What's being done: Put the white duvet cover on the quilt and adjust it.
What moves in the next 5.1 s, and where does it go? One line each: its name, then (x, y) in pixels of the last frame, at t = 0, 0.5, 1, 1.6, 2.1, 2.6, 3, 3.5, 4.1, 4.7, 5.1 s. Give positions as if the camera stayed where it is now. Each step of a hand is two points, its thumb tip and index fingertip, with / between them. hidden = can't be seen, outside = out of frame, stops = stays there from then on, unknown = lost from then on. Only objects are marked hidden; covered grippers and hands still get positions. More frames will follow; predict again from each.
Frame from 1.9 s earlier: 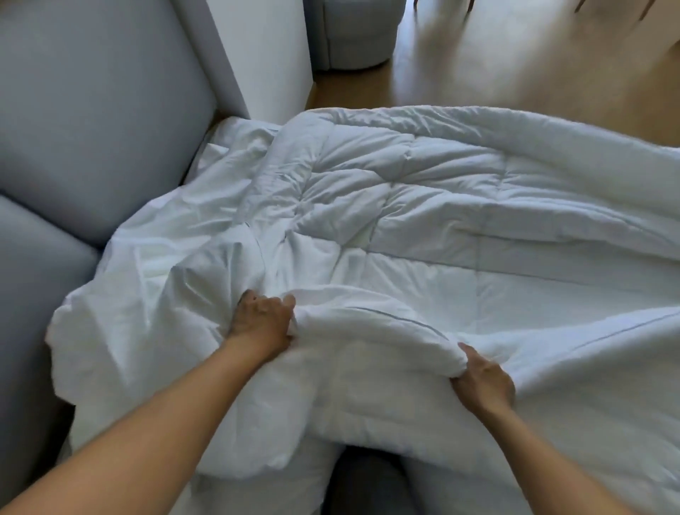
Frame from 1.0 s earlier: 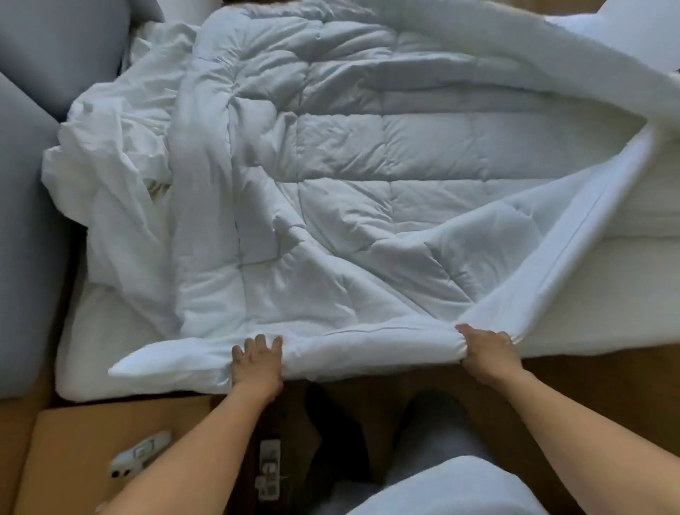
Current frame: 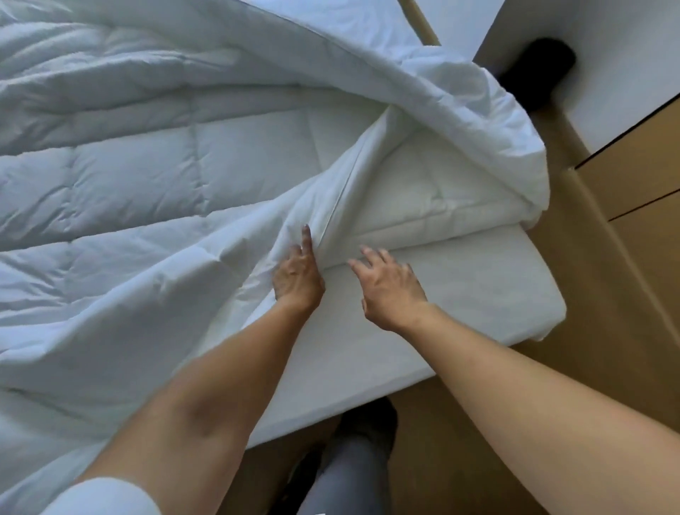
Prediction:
white quilt: (181, 191) (264, 167) (352, 189) (406, 258) (431, 246) (431, 246) (431, 246) (386, 185) (370, 22) outside (214, 248)
left hand: (318, 280)/(303, 229) (353, 331)/(362, 327) (503, 286)/(504, 267) (554, 438)/(559, 380) (638, 350)/(621, 340) outside outside (549, 146)/(527, 154) outside outside outside
right hand: (370, 296)/(354, 258) (432, 170)/(420, 170) (535, 278)/(519, 250) (614, 365)/(602, 358) (643, 328)/(629, 318) outside outside (543, 133)/(510, 122) outside outside outside

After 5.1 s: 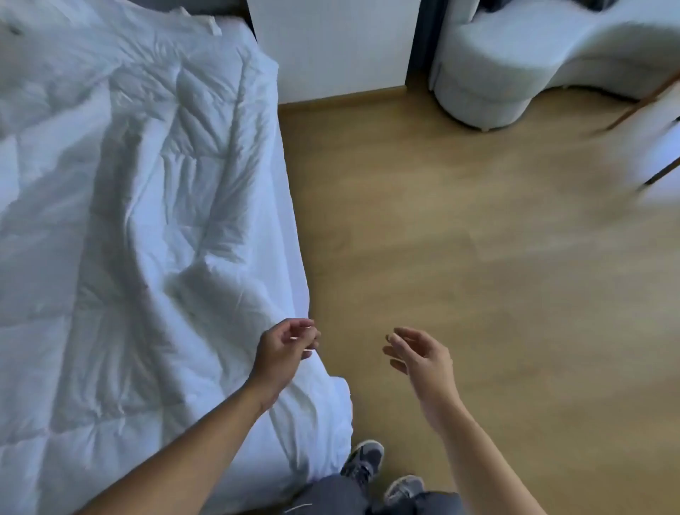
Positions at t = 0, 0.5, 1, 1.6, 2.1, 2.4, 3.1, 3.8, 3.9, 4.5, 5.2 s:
white quilt: (117, 244) (117, 244) (117, 244) (117, 244) (117, 244) (117, 244) (117, 244) outside outside outside outside
white duvet cover: (159, 21) (159, 21) (159, 21) (159, 21) (159, 21) (159, 21) (159, 21) (159, 21) (159, 21) (159, 21) (131, 80)
left hand: (311, 331)/(313, 326) (373, 138)/(363, 142) (274, 92)/(267, 93) outside outside outside (177, 13)/(165, 26) (138, 41)/(118, 38) (139, 49)/(104, 43) (155, 63)/(142, 67) (129, 73)/(125, 77)
right hand: (391, 339)/(391, 334) (462, 131)/(454, 133) (356, 18)/(351, 23) outside outside outside (190, 39)/(187, 34) (162, 27)/(151, 35) (152, 26)/(145, 50) (167, 54)/(162, 58) (131, 58)/(130, 57)

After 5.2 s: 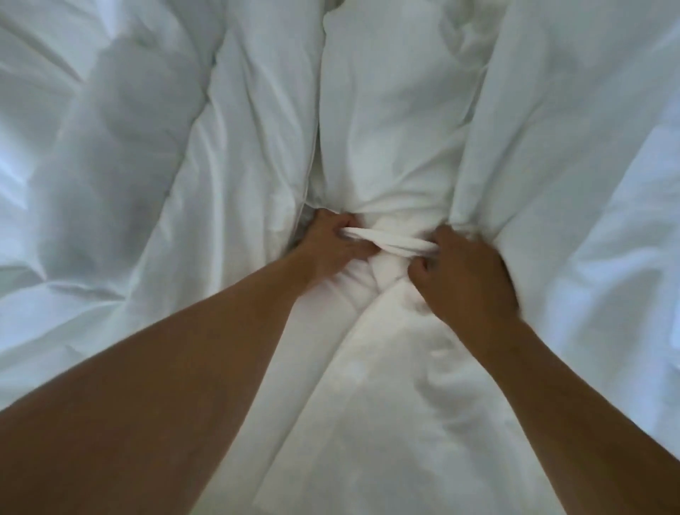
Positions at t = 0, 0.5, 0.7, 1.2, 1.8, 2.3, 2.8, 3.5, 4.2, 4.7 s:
white duvet cover: (446, 212) (464, 289) (481, 347) hidden hidden hidden hidden hidden hidden hidden
left hand: (377, 250)/(358, 241) (350, 334)/(327, 338) (334, 473)/(327, 460) unknown
right hand: (423, 259)/(434, 253) (481, 344)/(508, 356) outside unknown

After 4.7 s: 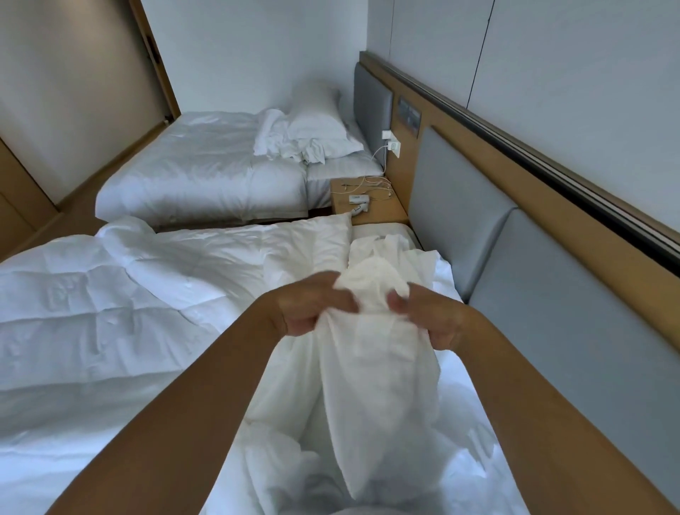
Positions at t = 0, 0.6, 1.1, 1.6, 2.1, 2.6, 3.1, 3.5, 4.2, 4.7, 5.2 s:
white duvet cover: (382, 366) (396, 352) (385, 338) (386, 340) (388, 324) (381, 318) (391, 340) (385, 323) (393, 323) (388, 317) (388, 317)
left hand: (358, 312)/(375, 299) (358, 359)/(384, 330) (358, 300)/(363, 293) (350, 278)/(359, 271) (370, 338)/(395, 303) (355, 272)/(366, 265) (387, 351)/(396, 326) (375, 278)/(383, 277) (369, 284)/(386, 278) (364, 275)/(376, 264) (380, 344)/(394, 326)
right hand: (370, 304)/(358, 304) (366, 281)/(369, 291) (370, 298)/(362, 282) (400, 357)/(378, 335) (371, 262)/(363, 265) (379, 338)/(359, 315) (371, 282)/(354, 282) (378, 343)/(364, 325) (381, 338)/(369, 311) (380, 305)/(371, 286) (390, 274)/(378, 273)

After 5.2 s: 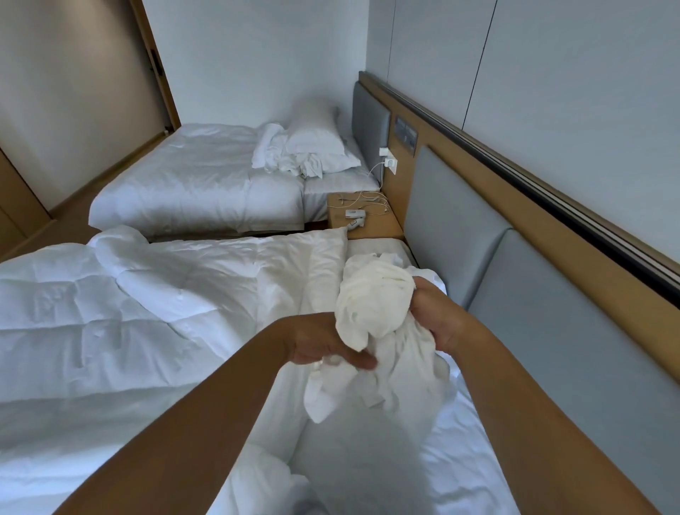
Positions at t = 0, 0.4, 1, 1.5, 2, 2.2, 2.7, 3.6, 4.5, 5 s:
white duvet cover: (382, 340) (384, 341) (480, 319) (440, 291) (368, 317) (373, 307) (379, 310) (406, 269) (424, 248) (434, 238)
left hand: (374, 368)/(388, 350) (370, 281)/(378, 292) (460, 265)/(464, 255) (408, 326)/(437, 296) (348, 274)/(360, 271) (332, 345)/(365, 320) (343, 272)/(369, 242) (387, 203)/(401, 195) unknown
right hand: (385, 296)/(372, 294) (377, 364)/(365, 340) (501, 354)/(455, 313) (433, 234)/(413, 216) (397, 311)/(385, 283) (403, 272)/(384, 256) (372, 303)/(369, 269) (424, 295)/(401, 276) unknown

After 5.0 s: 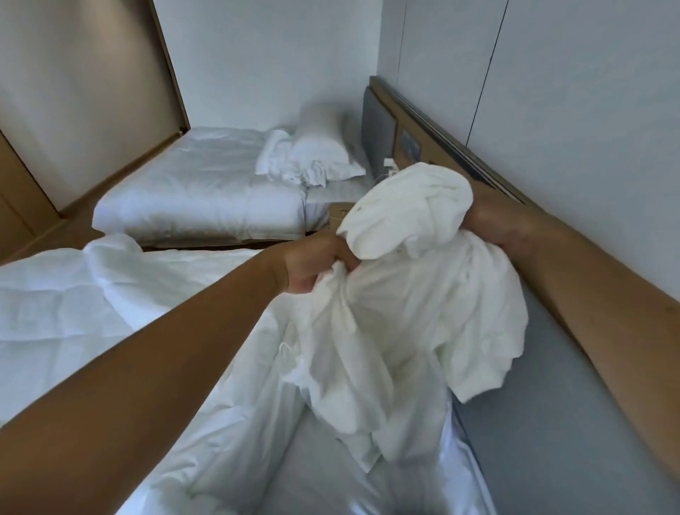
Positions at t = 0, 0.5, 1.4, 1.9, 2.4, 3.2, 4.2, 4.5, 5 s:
white duvet cover: (398, 303) (391, 336) (400, 356) (392, 369) (368, 321) (330, 309) (338, 292) (351, 298) (367, 305)
left hand: (358, 274)/(381, 263) (351, 332)/(377, 306) (409, 324)/(414, 281) (413, 309)/(410, 288) (357, 261)/(355, 261) (319, 237)/(314, 222) (295, 195)/(281, 174) (307, 202)/(297, 187) (334, 212)/(324, 194)
right hand: (420, 209)/(411, 192) (416, 278)/(401, 261) (398, 290)/(397, 258) (388, 323)/(384, 285) (363, 382)/(372, 362) (355, 352)/(366, 358) (468, 366)/(469, 370) (447, 286)/(447, 292) (436, 288)/(450, 276)

